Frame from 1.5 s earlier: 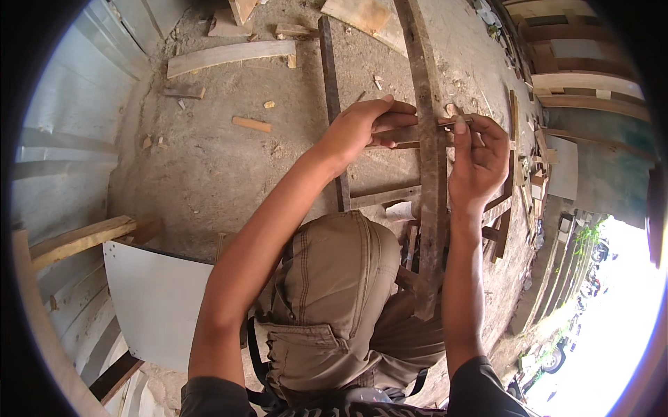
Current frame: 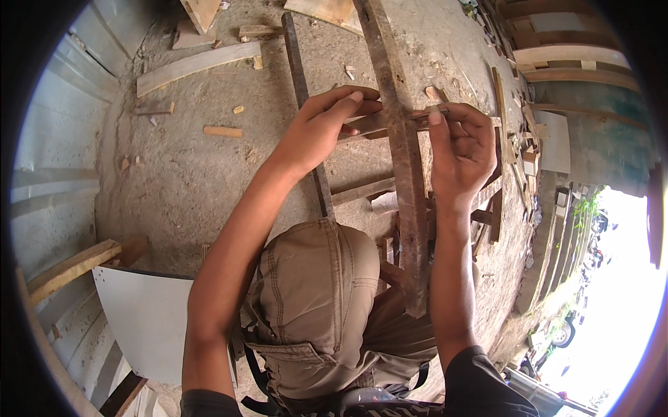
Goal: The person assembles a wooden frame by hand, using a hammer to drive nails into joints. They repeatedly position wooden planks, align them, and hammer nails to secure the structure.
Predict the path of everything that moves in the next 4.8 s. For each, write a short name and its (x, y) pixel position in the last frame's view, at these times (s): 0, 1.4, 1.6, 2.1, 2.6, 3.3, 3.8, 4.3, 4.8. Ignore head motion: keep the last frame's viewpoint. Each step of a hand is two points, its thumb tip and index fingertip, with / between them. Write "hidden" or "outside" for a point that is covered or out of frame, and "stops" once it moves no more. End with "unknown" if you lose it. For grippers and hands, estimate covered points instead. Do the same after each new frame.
wooden chair frame: (405, 148) (408, 151) (413, 143) (428, 105) (433, 135) (420, 129) (411, 129) (404, 110) (404, 110)
small metal nail: (424, 116) (421, 183) (421, 174) (486, 124) (461, 134) (445, 152) (448, 142) (439, 139) (438, 127)
left hand: (356, 95)/(376, 95) (368, 66)/(380, 106) (370, 68)/(384, 100) (352, 82)/(363, 74) (416, 185)/(377, 179) (395, 165)/(396, 148) (379, 156)/(389, 139) (425, 141)/(432, 133) (428, 135)/(425, 126)
right hand: (434, 116)/(449, 108) (422, 193)/(440, 180) (418, 186)/(436, 172) (495, 131)/(498, 126) (467, 146)/(474, 140) (436, 155)/(446, 141) (439, 150)/(448, 132) (448, 144)/(448, 130) (449, 137)/(450, 124)

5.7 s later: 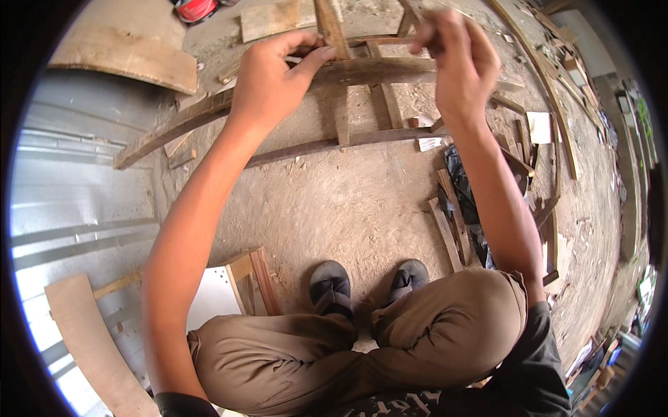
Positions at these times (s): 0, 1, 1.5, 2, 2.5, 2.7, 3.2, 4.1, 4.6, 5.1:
claw hammer with wooden handle: hidden (501, 149) (501, 153) (493, 19) (440, 17) (419, 27) (429, 29) (437, 27) (444, 7) (417, 40)
small metal nail: (324, 43) (321, 49) (335, 47) (336, 49) (338, 49) (337, 50) (338, 50) (343, 51) (341, 53) hidden
left hand: (332, 53)/(322, 45) (325, 52)/(320, 50) (340, 56)/(334, 55) (338, 58)/(330, 54) (340, 56)/(332, 51) (341, 57)/(333, 52) (342, 57)/(335, 53) (344, 60)/(334, 55) (350, 73)/(333, 59) (314, 111)/(304, 106)
right hand: (444, 18)/(423, 16) (501, 158)/(511, 151) (507, 154)/(502, 163) (530, 88)/(519, 99) (495, 89)/(504, 112) (490, 92)/(500, 106) (487, 97)/(500, 112) (481, 103)/(496, 121) (486, 92)/(493, 106) (468, 105)/(453, 130)

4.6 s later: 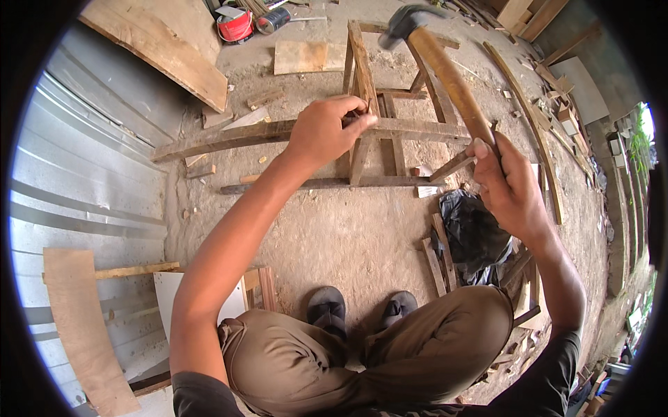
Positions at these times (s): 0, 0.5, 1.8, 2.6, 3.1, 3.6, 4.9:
claw hammer with wooden handle: (453, 85) (430, 111) (407, 139) (414, 139) (409, 140) (433, 111) (450, 81)
left hand: (374, 127)/(361, 112) (337, 152)/(329, 147) (335, 147)/(335, 146) stops
right hand: (474, 152)/(479, 162) (460, 162)/(448, 179) (438, 185)/(418, 220) (436, 177)/(416, 213) (436, 178)/(422, 214) (457, 163)/(431, 207) (466, 153)/(434, 197)

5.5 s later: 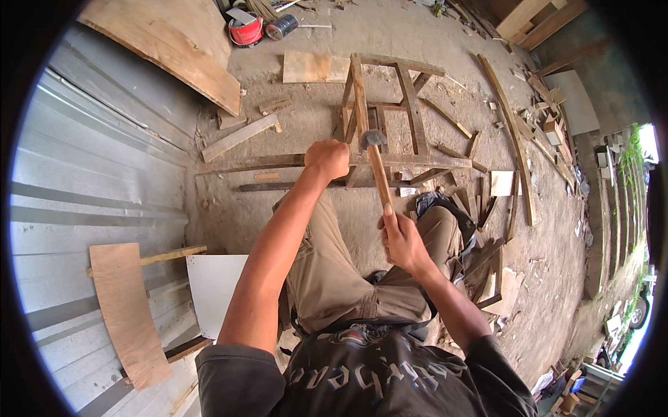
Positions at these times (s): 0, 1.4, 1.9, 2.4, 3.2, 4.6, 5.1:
claw hammer with wooden handle: (381, 179) (398, 173) (408, 147) (419, 146) (424, 141) (409, 142) (393, 177)
right hand: (392, 208)/(384, 227) (409, 205)/(396, 228) (416, 195)/(399, 217) (414, 197)/(398, 217) (417, 196)/(396, 212) (402, 187)/(390, 206) (407, 199)/(397, 220)

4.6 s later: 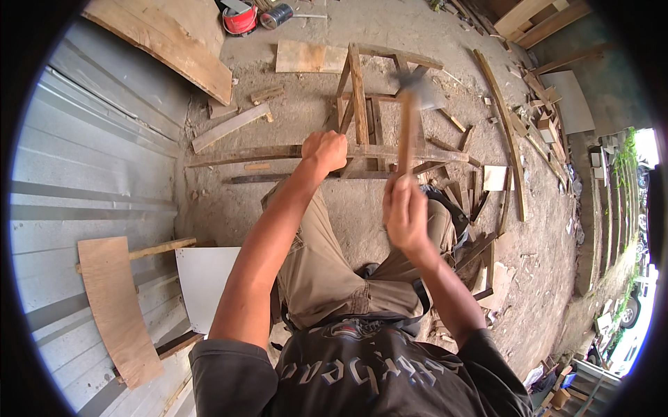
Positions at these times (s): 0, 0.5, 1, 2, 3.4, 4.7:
claw hammer with wooden handle: (407, 133) (389, 168) (391, 164) (410, 133) (380, 182) (431, 149)
right hand: (399, 179)/(385, 198) (403, 191)/(392, 213) (403, 192)/(393, 216) (404, 193)/(385, 212) (393, 207)/(386, 227) (410, 203)/(393, 213)

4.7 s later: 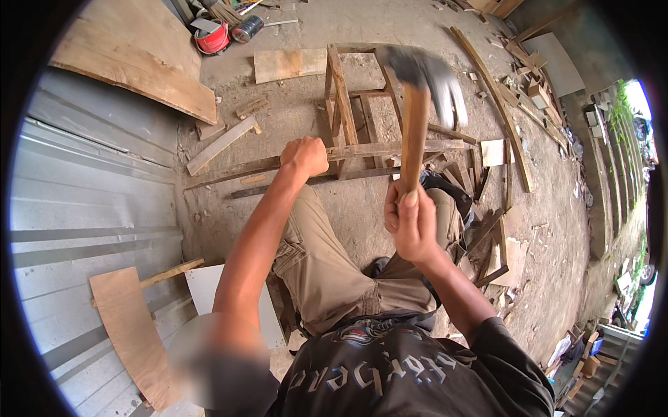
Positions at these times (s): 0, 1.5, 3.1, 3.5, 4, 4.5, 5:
claw hammer with wooden handle: (414, 133) (374, 173) (416, 193) (394, 199) (416, 104) (409, 104) (415, 102)
left hand: (314, 161)/(312, 161) (314, 163)/(312, 162) (348, 165)/(338, 148) (344, 170)/(336, 152) (329, 171)/(313, 163) (317, 181)/(314, 180) (317, 175)/(316, 179)
right hand: (401, 192)/(387, 206) (386, 208)/(387, 230) (412, 220)/(406, 239) (390, 229)/(387, 247) (414, 140)/(423, 146) (412, 135)/(423, 134) (415, 134)/(425, 133)

